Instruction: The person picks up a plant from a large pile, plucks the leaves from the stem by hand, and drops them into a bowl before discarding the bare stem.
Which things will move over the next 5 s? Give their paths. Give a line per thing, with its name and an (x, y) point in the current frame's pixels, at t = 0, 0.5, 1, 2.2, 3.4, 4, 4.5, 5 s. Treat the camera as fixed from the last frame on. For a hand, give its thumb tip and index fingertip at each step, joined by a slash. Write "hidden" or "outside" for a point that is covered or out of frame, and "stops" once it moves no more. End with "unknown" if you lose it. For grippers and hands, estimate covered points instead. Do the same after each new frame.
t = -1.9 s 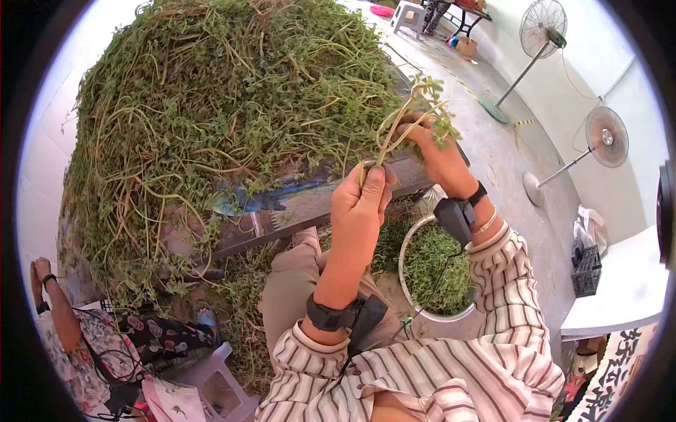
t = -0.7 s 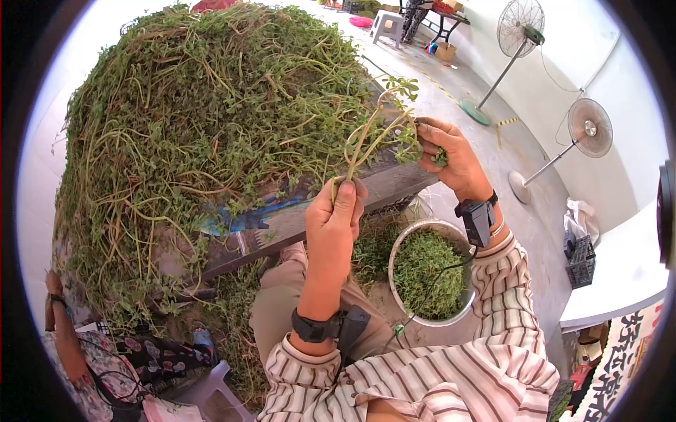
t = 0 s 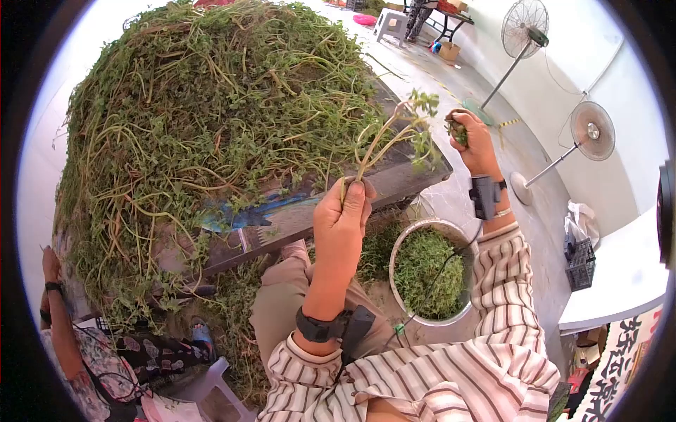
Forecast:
forked green plant stem: (361, 169) (364, 165) (344, 164) (359, 169) (365, 170) (382, 178) (356, 169) (355, 169)
handful of plucked leaves: (457, 132) (439, 159) (431, 164) (464, 132) (428, 124) (445, 123) (456, 123) (433, 151)
left hand: (362, 182)/(374, 195) (362, 181)/(374, 194) (342, 177)/(355, 187) (354, 182)/(367, 196) (359, 183)/(371, 197) (377, 188)/(386, 207) (350, 183)/(363, 195) (351, 181)/(363, 195)
right hand: (456, 115)/(449, 118) (434, 128)/(423, 130) (421, 140)/(412, 134) (458, 105)/(447, 100) (415, 129)/(412, 121) (423, 131)/(421, 127) (456, 110)/(448, 114) (422, 130)/(408, 118)

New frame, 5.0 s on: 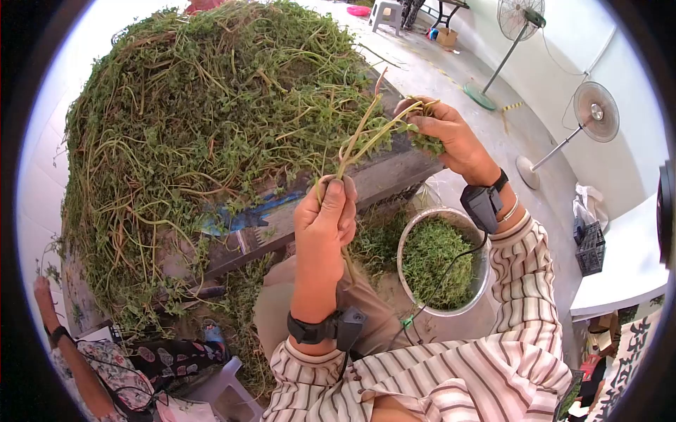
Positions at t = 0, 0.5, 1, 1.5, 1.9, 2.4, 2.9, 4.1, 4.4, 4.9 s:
forked green plant stem: (343, 165) (348, 166) (350, 165) (324, 160) (314, 162) (310, 163) (316, 163) (408, 191) (485, 206) (446, 202)
handful of plucked leaves: (427, 139) (414, 131) (411, 134) (463, 143) (478, 234) (482, 248) hidden hidden hidden hidden
left hand: (337, 178)/(352, 191) (338, 180)/(354, 192) (341, 179)/(356, 192) (322, 176)/(340, 184) (311, 173)/(329, 174) (308, 174)/(327, 175) (314, 175)/(336, 171) (350, 176)/(352, 156) (336, 178)/(336, 158) (329, 179)/(329, 160)
right hand: (413, 119)/(398, 107) (375, 143)/(365, 131) (382, 141)/(376, 134) (466, 129)/(461, 128) (483, 220)/(480, 220) (488, 237)/(486, 239) (455, 233)/(449, 235) (416, 246)/(410, 241) (466, 233)/(461, 230) (450, 212)/(442, 216)

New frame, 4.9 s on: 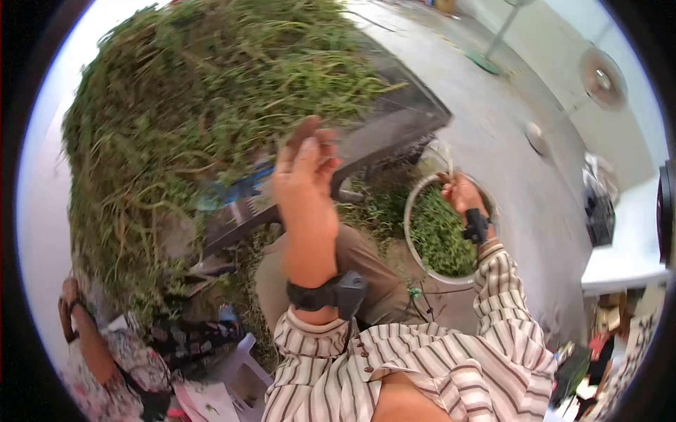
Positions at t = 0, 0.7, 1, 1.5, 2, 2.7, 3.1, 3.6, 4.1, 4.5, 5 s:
leafy plant with pinkish stem: hidden (135, 214) (135, 214) (135, 214) (135, 214) (135, 214) (135, 214) (135, 214) (145, 217) (136, 202) (141, 200)
left hand: (311, 139)/(311, 121) (244, 154)/(242, 134) (232, 158)/(230, 137) (224, 163)/(224, 143) (224, 164)/(223, 144) (193, 183)/(188, 164) (198, 180)/(193, 162) (189, 186)/(184, 169) (155, 214)/(148, 199) (162, 207)/(157, 192) (122, 243)/(115, 231)
right hand: (454, 174)/(446, 178) (348, 114)/(346, 126) (265, 51)/(275, 58) (253, 37)/(253, 38) (257, 49)/(258, 47) (220, 164)/(217, 143) (203, 129)/(210, 121) (212, 129)/(209, 120) (182, 200)/(176, 196) (157, 170)/(164, 172) (156, 177)/(164, 168)

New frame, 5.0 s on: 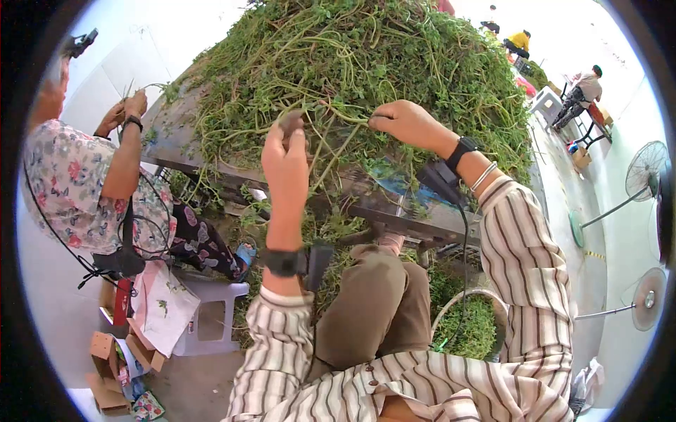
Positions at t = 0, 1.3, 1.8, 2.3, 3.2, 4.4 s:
leafy plant with pinkish stem: (355, 124) (363, 114) (422, 80) (397, 131) (380, 133) (553, 134)
left hand: (301, 131)/(300, 116) (299, 121)/(299, 114) (294, 124)/(295, 111) (332, 184)/(312, 167) (318, 119)/(308, 100) (313, 122)/(302, 111)
right hand: (374, 122)/(378, 123) (405, 89)/(401, 89) (484, 79)/(479, 89) (382, 133)/(384, 153) (360, 118)/(361, 127) (556, 113)/(558, 121)

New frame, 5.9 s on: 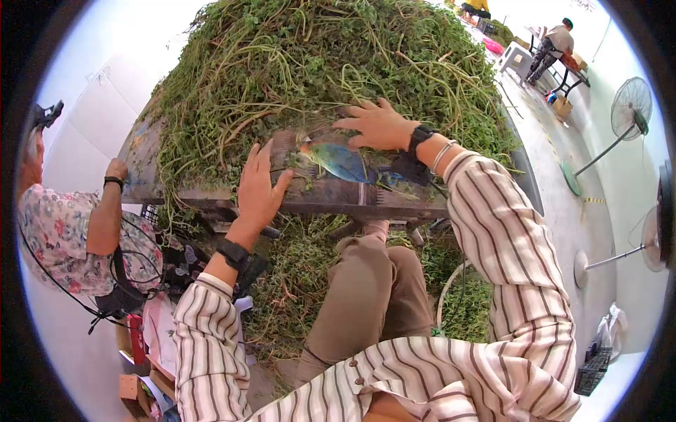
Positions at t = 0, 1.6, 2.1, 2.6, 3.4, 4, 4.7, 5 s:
left hand: (291, 171)/(270, 143) (599, 186)/(588, 148) unknown
right hand: (353, 143)/(336, 125) (489, 172)/(485, 160) unknown

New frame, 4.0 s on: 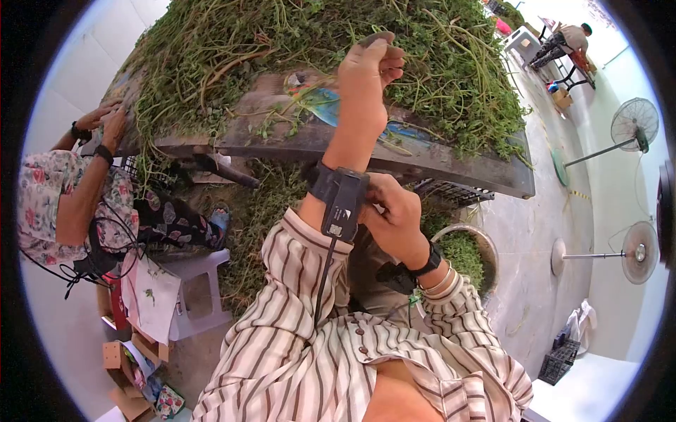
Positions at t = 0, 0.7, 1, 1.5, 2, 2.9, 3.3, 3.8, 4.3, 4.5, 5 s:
leafy plant with pinkish stem: (465, 55) (465, 55) (465, 55) (468, 44) (507, 38) (421, 81) (418, 69) (431, 82) (428, 72) (426, 72) (425, 84)
left hand: (375, 43)/(388, 40) (429, 74)/(430, 48) (378, 54)/(383, 49) (402, 66)/(411, 64) (410, 70)/(418, 67) (395, 56)/(401, 61) (395, 57)/(409, 56) (418, 62)/(429, 61) (424, 70)/(431, 70) stops
right hand: (359, 205)/(358, 181) (360, 204)/(362, 178) (380, 204)/(375, 179) (473, 56)/(477, 49) (516, 25)/(508, 24) (438, 96)/(437, 83) (448, 71)/(445, 58) (469, 39)/(469, 45) (425, 73)/(422, 65) (419, 81)/(417, 70) (457, 57)/(447, 58)

